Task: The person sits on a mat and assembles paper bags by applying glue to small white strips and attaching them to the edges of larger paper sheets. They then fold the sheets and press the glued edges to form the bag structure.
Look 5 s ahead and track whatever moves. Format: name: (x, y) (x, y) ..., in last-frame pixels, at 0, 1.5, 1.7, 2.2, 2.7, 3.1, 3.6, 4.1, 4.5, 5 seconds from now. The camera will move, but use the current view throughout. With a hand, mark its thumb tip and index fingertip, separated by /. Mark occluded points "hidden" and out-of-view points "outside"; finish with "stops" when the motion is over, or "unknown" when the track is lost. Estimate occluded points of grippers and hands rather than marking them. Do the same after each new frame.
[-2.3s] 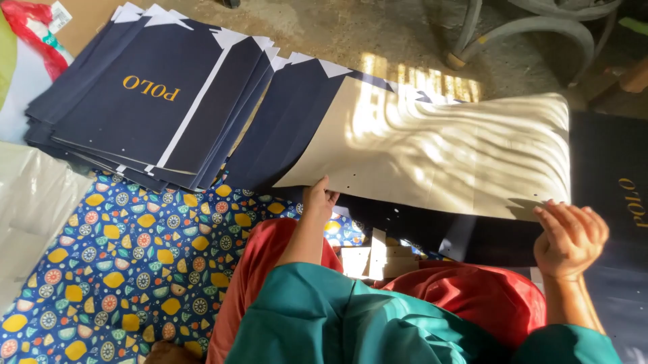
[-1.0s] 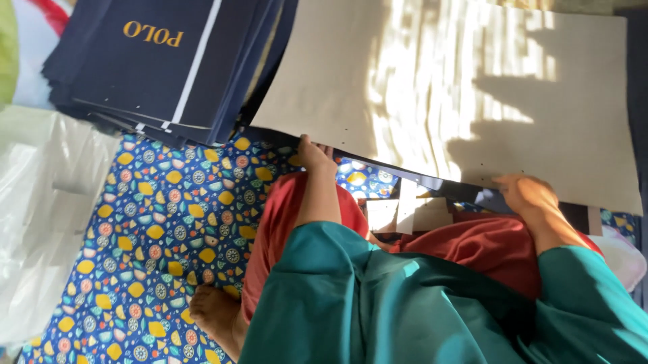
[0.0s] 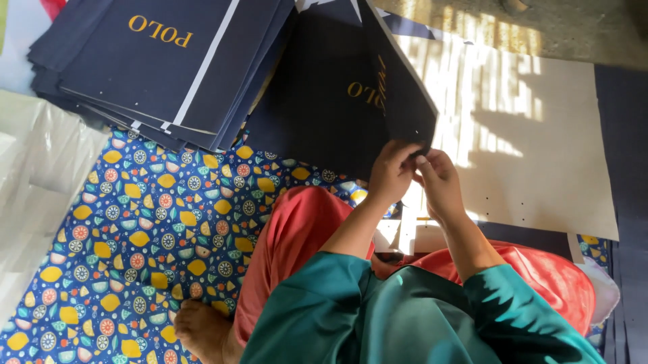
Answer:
large navy and beige paper bag sheet: (476, 136) (458, 118) (456, 126) (465, 151) stops
small white cardboard strip: hidden hidden hidden (402, 206) (409, 216) (441, 239) (430, 257) (455, 256) (459, 254) (467, 245)
thin glue applicator stick: hidden hidden hidden hidden (615, 309) (615, 309) (607, 321) (610, 331) (616, 338) (622, 348)
left hand: (417, 159)/(421, 145) (380, 158)/(366, 154) (352, 147)/(327, 150) (417, 216)/(406, 187) (412, 212)/(411, 194) (445, 243)/(443, 234) (425, 279)/(425, 268) (445, 269)/(437, 251) (443, 271)/(439, 252) (440, 250)/(437, 242)
right hand: (419, 157)/(418, 154) (412, 165)/(407, 160) (458, 193)/(453, 191) (467, 197)/(466, 190) (616, 321)/(623, 314) (551, 312)/(568, 305) (564, 330)/(570, 317) (565, 344)/(572, 331) (584, 344)/(587, 336) (615, 361)/(605, 359)

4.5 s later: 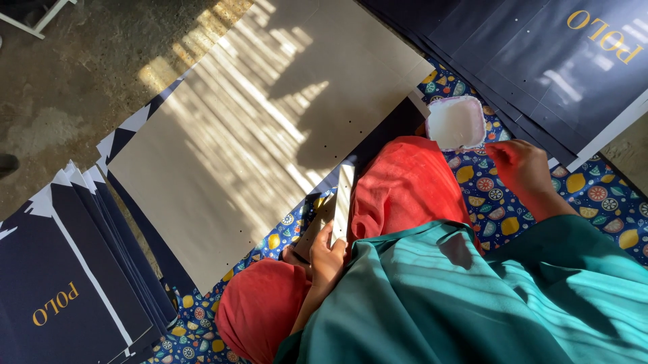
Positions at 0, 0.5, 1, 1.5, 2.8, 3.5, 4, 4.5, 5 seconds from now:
small white cardboard strip: (342, 207) (337, 197) (365, 189) (370, 196) (355, 189) (359, 191) stops
thin glue applicator stick: (480, 151) (495, 149) (370, 204) (392, 193) (375, 187) (369, 186) (352, 214) (368, 197) (346, 212)
left hand: (341, 238)/(332, 221) (321, 229)/(319, 220) (341, 223)/(344, 210) (346, 223)/(347, 213) (332, 223)/(332, 212) stops
right hand: (493, 154)/(488, 145) (524, 141)/(519, 144) (404, 194)/(399, 190) (422, 187)/(415, 187) (413, 183)/(406, 182) (408, 180)/(403, 182) (397, 202)/(390, 204) (417, 186)/(408, 182) (390, 200)/(383, 197)

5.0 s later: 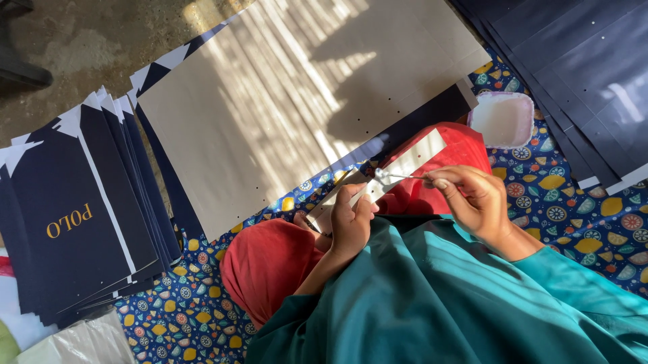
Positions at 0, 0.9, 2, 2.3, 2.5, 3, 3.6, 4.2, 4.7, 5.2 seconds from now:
small white cardboard strip: (398, 169) (379, 167) (371, 167) (375, 168) (349, 147) (294, 165) (299, 155) stops
small white cardboard strip: hidden hidden hidden hidden hidden hidden (342, 184) (422, 170) (415, 171) (416, 169)
thin glue applicator stick: (403, 176) (415, 163) (396, 173) (388, 186) (389, 195) (410, 176) (416, 169) (447, 170) (447, 165) (433, 177)
left hand: (363, 197)/(367, 187) (350, 199)/(354, 188) (347, 198)/(349, 190) (349, 198)/(351, 191) (330, 189)/(329, 179) (306, 186)/(285, 186) (325, 203)/(325, 204) (392, 196)/(392, 182) stops
right hand: (433, 180)/(427, 176) (441, 177)/(436, 174) (429, 170)/(421, 170) (415, 176)/(410, 178) (413, 184)/(408, 186) (448, 171)/(439, 165) (455, 165)/(444, 157) (482, 170)/(475, 165) (470, 165)/(468, 164) (450, 177)/(446, 173)

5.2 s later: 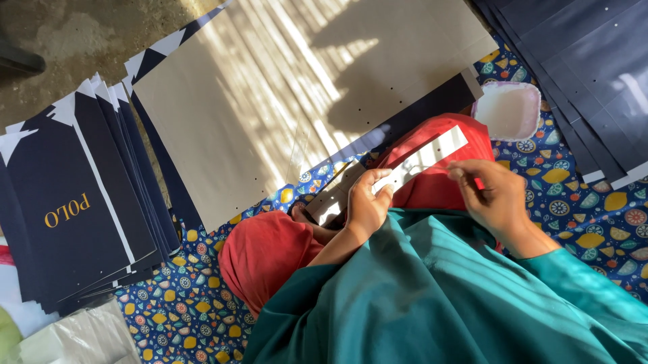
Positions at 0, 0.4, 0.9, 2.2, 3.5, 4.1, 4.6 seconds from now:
small white cardboard strip: (418, 162) (417, 164) (415, 165) (408, 165) (363, 140) (343, 137) (370, 130)
thin glue applicator stick: (435, 170) (415, 178) (448, 162) (425, 172) (494, 142) (494, 142) hidden
left hand: (390, 187)/(390, 173) (389, 186)/(389, 174) (390, 186)/(389, 174) (382, 188)/(382, 174) (363, 175)/(356, 172) (354, 170)/(350, 168) (322, 168)/(314, 155)
right hand: (453, 170)/(449, 167) (440, 188)/(436, 176) (478, 174)/(472, 164) (454, 184)/(448, 173) (541, 154)/(556, 138) (356, 185)/(350, 171) (400, 134)/(393, 115)

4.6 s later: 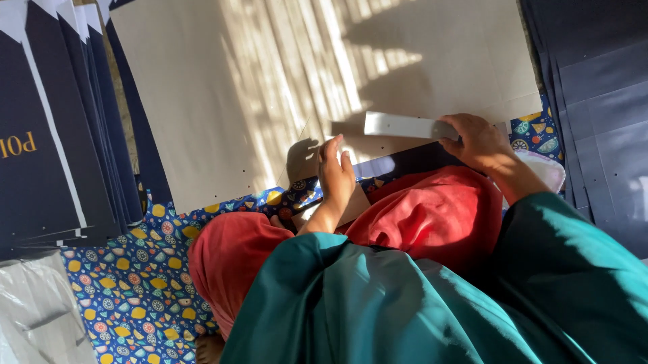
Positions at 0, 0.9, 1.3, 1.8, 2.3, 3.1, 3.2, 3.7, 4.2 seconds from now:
small white cardboard strip: (302, 140) (302, 140) (302, 140) (302, 140) (302, 140) (302, 140) (302, 140) (269, 166) (228, 184)
small white cardboard strip: (410, 126) (403, 144) (404, 143) (405, 143) (403, 143) (399, 141) (398, 141) (408, 132) (401, 159)
left hand: (344, 153)/(340, 136) (379, 180)/(379, 157) (379, 181)/(381, 155) (380, 181)/(382, 155) (376, 178)/(382, 154) (374, 175)/(384, 152) (374, 175)/(383, 151) (307, 169)/(287, 159) (326, 167)/(319, 164)
right hand: (443, 141)/(442, 117) (433, 142)/(430, 125) (434, 142)/(432, 127) (439, 138)/(434, 127) (427, 145)/(431, 143) (428, 137)/(439, 136) (424, 137)/(437, 134) (424, 142)/(436, 129) (344, 156)/(344, 145)

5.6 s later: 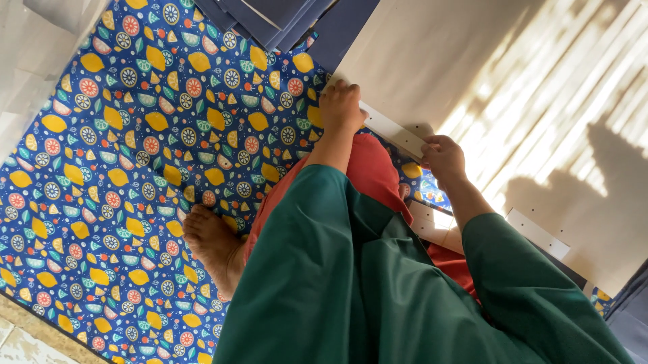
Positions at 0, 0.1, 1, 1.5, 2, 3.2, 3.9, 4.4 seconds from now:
left hand: (360, 109)/(354, 102) (360, 110)/(355, 100) (363, 110)/(356, 99) (364, 110)/(357, 97) (364, 111)/(357, 98) (367, 108)/(368, 112) (362, 112)/(365, 105) (363, 113)/(365, 105)
right hand: (426, 144)/(429, 138) (425, 144)/(428, 138) (420, 147)/(423, 142) (418, 149)/(425, 143) (421, 149)/(421, 146) (403, 186)/(404, 152) (430, 175)/(425, 164) (422, 168)/(418, 155)

